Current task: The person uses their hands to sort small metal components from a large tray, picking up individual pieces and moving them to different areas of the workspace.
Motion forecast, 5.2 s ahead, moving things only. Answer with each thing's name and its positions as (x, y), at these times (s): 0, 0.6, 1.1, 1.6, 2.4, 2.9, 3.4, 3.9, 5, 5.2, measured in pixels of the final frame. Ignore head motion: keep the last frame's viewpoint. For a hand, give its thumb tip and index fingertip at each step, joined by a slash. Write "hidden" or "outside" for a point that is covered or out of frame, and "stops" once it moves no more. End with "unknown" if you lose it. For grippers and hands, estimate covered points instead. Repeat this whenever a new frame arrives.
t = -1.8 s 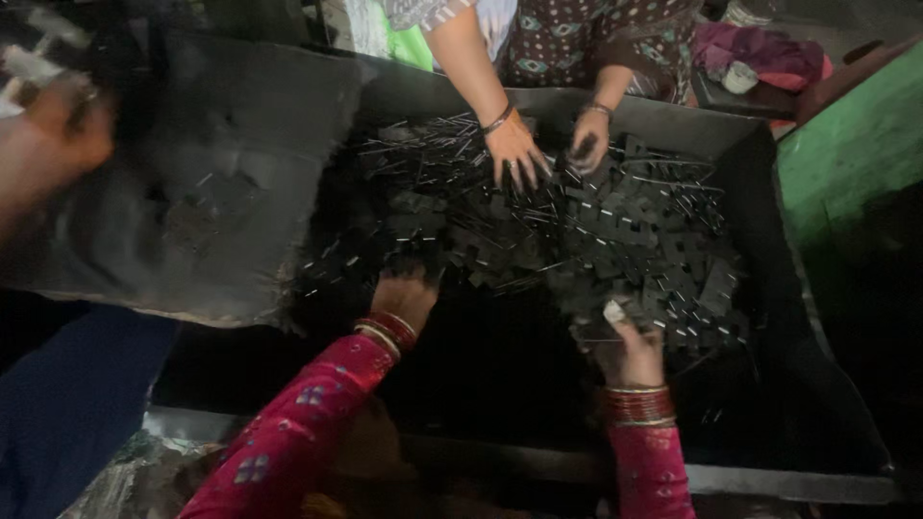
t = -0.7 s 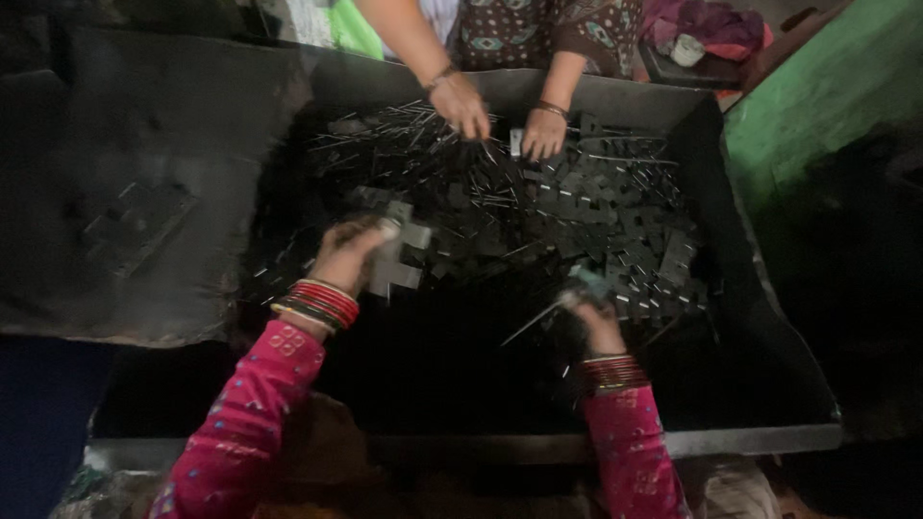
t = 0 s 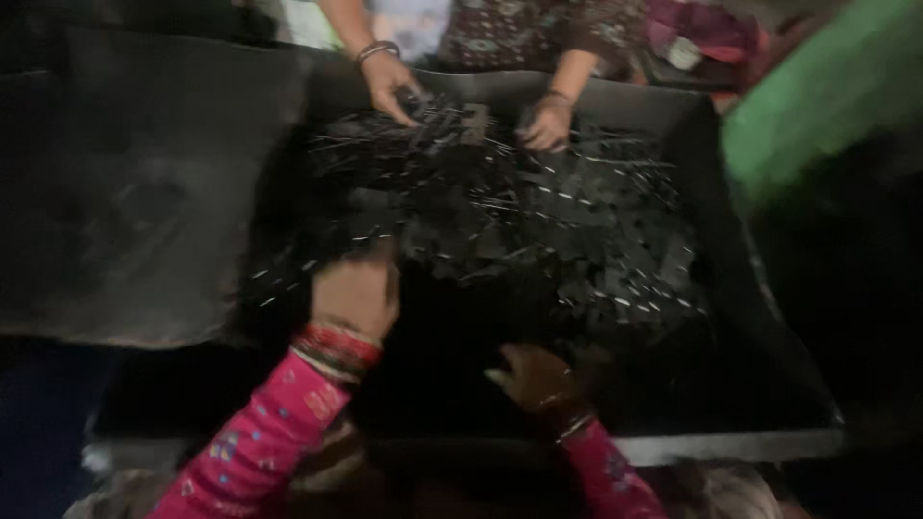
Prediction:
notched metal hinge leaf: (372, 259) (70, 203) (83, 245) (83, 245) hidden hidden hidden hidden hidden hidden
notched metal hinge leaf: (363, 259) outside (59, 231) (59, 231) hidden hidden hidden hidden hidden hidden
notched metal hinge leaf: hidden hidden (658, 311) (527, 355) (503, 341) outside (117, 210) hidden hidden hidden
notched metal hinge leaf: hidden hidden hidden (372, 268) (489, 344) outside (68, 211) hidden hidden hidden
notched metal hinge leaf: hidden hidden hidden hidden hidden hidden (582, 357) (584, 342) (498, 340) (394, 253)
notched metal hinge leaf: hidden hidden hidden hidden hidden hidden hidden hidden (483, 342) (378, 251)
left hand: (387, 274)/(384, 257) (89, 177)/(61, 164) (409, 297)/(389, 258) (387, 278)/(369, 275) (480, 367)/(481, 316) (4, 152)/(8, 168) (333, 243)/(328, 248) (333, 295)/(328, 298) (491, 354)/(475, 323) (384, 283)/(382, 275)
right hand: (485, 370)/(501, 341) (519, 362)/(523, 343) (660, 342)/(649, 307) (540, 369)/(535, 351) (532, 322)/(503, 326) (593, 373)/(601, 346) (583, 376)/(584, 349) (616, 317)/(587, 320) (517, 321)/(495, 317) (501, 361)/(515, 340)

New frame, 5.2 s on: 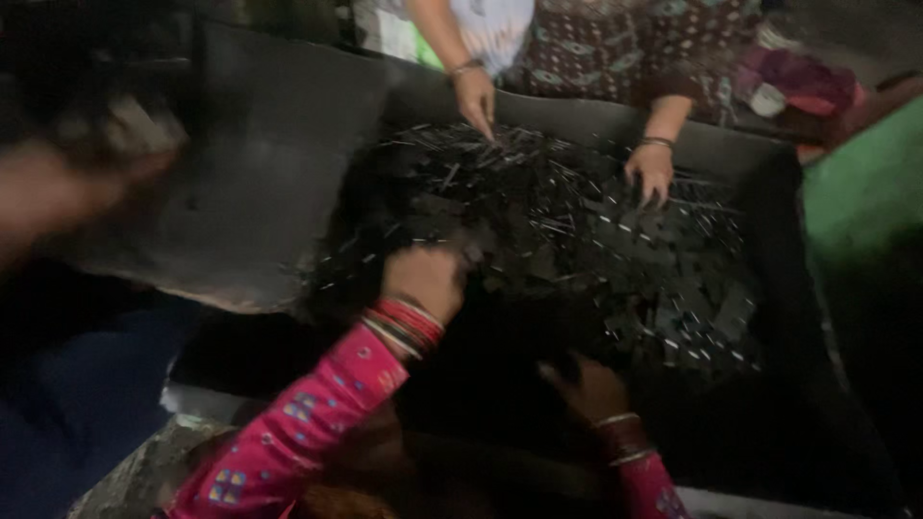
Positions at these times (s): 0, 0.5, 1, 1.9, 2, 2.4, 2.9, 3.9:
notched metal hinge leaf: (461, 252) (270, 156) hidden hidden hidden hidden hidden hidden
notched metal hinge leaf: (447, 248) (250, 156) hidden hidden hidden hidden hidden hidden
notched metal hinge leaf: hidden hidden hidden (607, 333) (645, 343) (552, 347) (235, 153) hidden
notched metal hinge leaf: hidden hidden hidden (431, 269) (447, 268) (532, 344) (216, 152) hidden
left hand: (449, 278)/(447, 270) (311, 172)/(272, 145) (371, 278)/(367, 284) (436, 265)/(440, 252) (444, 248)/(454, 232) (545, 367)/(533, 305) (249, 182)/(216, 115) (422, 233)/(420, 226)
right hand: (547, 373)/(562, 355) (574, 412)/(593, 375) (574, 391)/(587, 369) (579, 339)/(583, 331) (634, 329)/(628, 319) (564, 341)/(550, 338) (586, 399)/(595, 373) (687, 349)/(666, 339)

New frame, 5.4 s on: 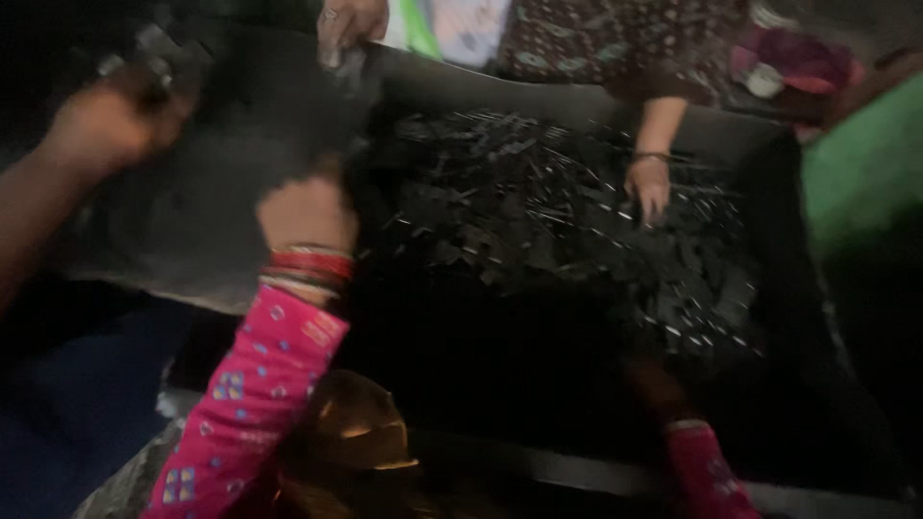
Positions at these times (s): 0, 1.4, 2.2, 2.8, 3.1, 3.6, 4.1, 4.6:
notched metal hinge leaf: (320, 156) (195, 198) hidden hidden hidden hidden hidden hidden
notched metal hinge leaf: hidden (447, 252) (528, 345) (178, 161) (182, 189) hidden hidden hidden
notched metal hinge leaf: hidden hidden hidden hidden (606, 360) (650, 342) (607, 341) (568, 339)
left hand: (333, 207)/(328, 174) (433, 224)/(452, 232) (536, 356)/(520, 320) (205, 180)/(192, 152) (353, 206)/(354, 201) (375, 291)/(374, 286) (375, 289)/(381, 282) (390, 285)/(379, 267)
right hand: (612, 384)/(622, 366) (479, 332)/(486, 324) (572, 336)/(556, 324) (610, 366)/(619, 349) (600, 362)/(600, 344) (665, 338)/(649, 320) (497, 355)/(491, 345) (538, 343)/(540, 338)

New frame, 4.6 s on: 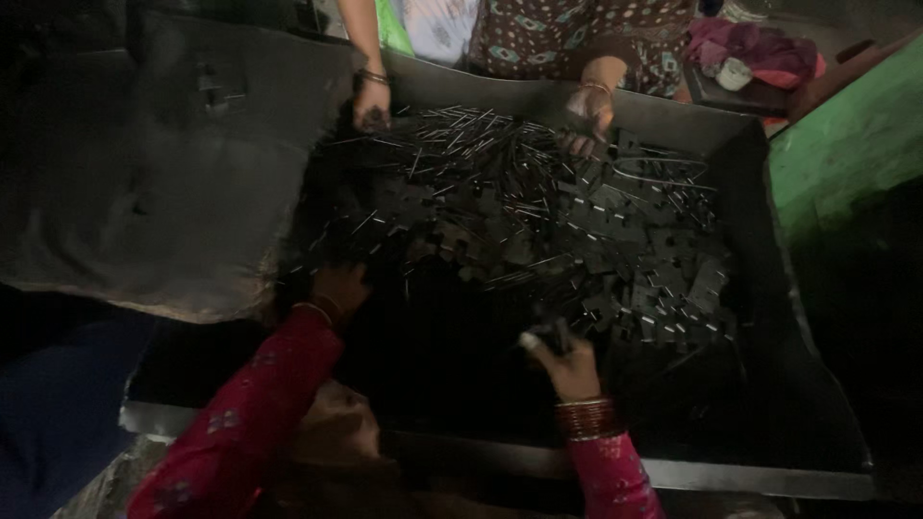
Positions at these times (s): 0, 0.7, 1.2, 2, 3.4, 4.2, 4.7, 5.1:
notched metal hinge leaf: (552, 337) (572, 353) (484, 334) (186, 168) (190, 206) hidden hidden hidden
notched metal hinge leaf: hidden (419, 269) (473, 337) (159, 171) (158, 200) hidden hidden hidden
notched metal hinge leaf: hidden hidden hidden hidden (494, 337) (539, 319) (249, 145) (189, 159)
notched metal hinge leaf: hidden hidden hidden hidden (401, 224) (520, 323) (222, 147) (163, 171)
left hand: (373, 288)/(361, 270) (402, 249)/(430, 250) (474, 349)/(477, 331) (208, 198)/(187, 153) (400, 238)/(395, 215) (513, 331)/(516, 311) (263, 188)/(263, 163) (209, 184)/(194, 177)
right hand: (523, 342)/(525, 336) (572, 329)/(560, 327) (509, 343)/(499, 333) (570, 353)/(618, 318) (500, 354)/(492, 340) (555, 342)/(541, 329) (620, 371)/(629, 352) (610, 369)/(619, 351)

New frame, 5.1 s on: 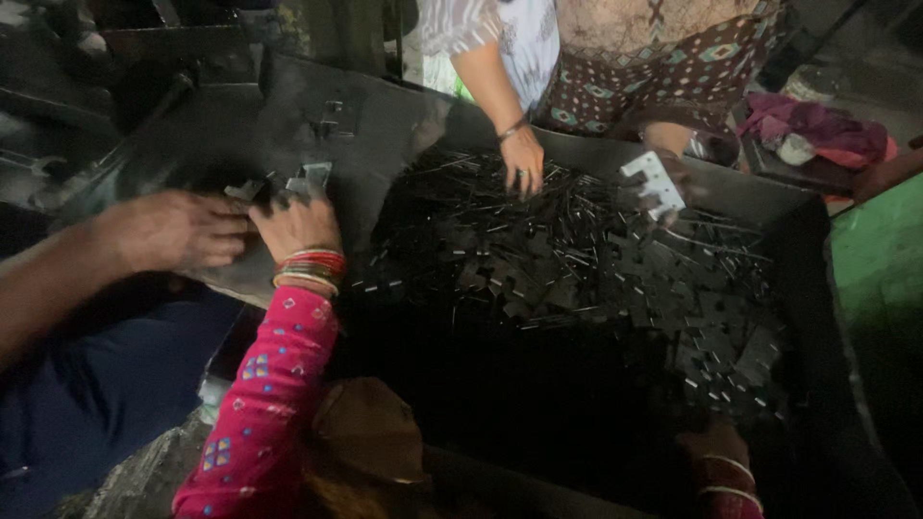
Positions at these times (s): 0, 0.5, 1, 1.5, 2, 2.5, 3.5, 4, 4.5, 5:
notched metal hinge leaf: (310, 183) (323, 206) stops
U-shaped metal strip scraper: hidden hidden hidden (499, 301) hidden hidden (567, 408) (563, 395) (604, 414) (479, 350)
left hand: (317, 204)/(307, 197) (497, 327)/(489, 318) (574, 378)/(563, 353) (507, 302)/(517, 297) (341, 362)/(336, 359) (339, 350)/(335, 336) (328, 353)/(329, 342) (339, 357)/(332, 345) (330, 355)/(321, 349) (329, 346)/(329, 331)
right hand: (651, 428)/(662, 412) (694, 434)/(709, 422) (609, 394)/(632, 367) (519, 391)/(568, 350) (498, 371)/(500, 358) (562, 440)/(535, 394) (617, 427)/(591, 388) (646, 433)/(622, 392) (688, 445)/(657, 403) (490, 337)/(474, 332)

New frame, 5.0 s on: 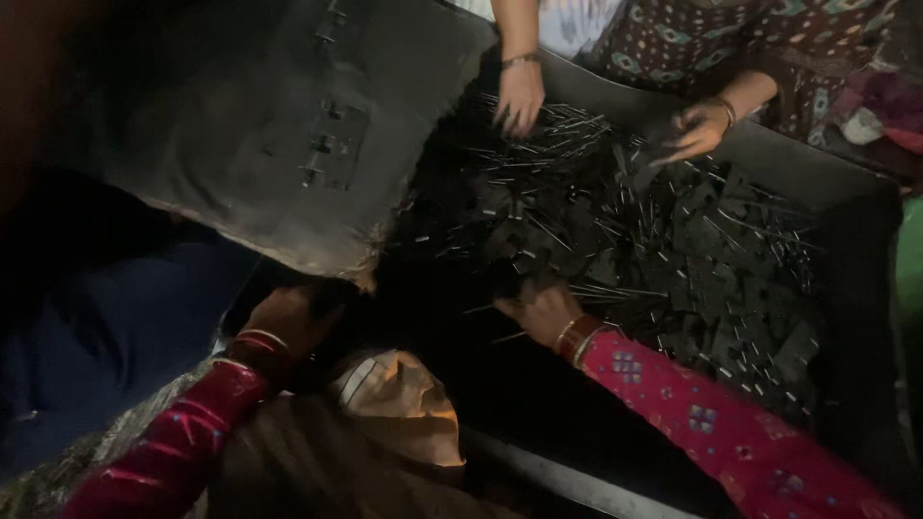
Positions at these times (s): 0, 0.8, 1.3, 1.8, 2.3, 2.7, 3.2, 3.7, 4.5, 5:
U-shaped metal strip scraper: (498, 320) (601, 363) (530, 272) (543, 281) (555, 289) (423, 275) (519, 310) hidden hidden hidden
left hand: (341, 307)/(341, 290) (341, 313)/(330, 304) (347, 313)/(343, 291) (337, 316)/(338, 292) (348, 316)/(345, 288) (339, 309)/(338, 290) (329, 305)/(328, 287) (293, 282)/(286, 270) (343, 225)/(336, 224) (362, 230)/(351, 228)
right hand: (510, 307)/(494, 301) (661, 355)/(644, 338) (605, 339)/(609, 301) (435, 247)/(436, 228) (633, 321)/(616, 291) (444, 302)/(444, 299) (582, 355)/(565, 324) (410, 327)/(409, 303) (614, 399)/(606, 357) (454, 341)/(449, 321)

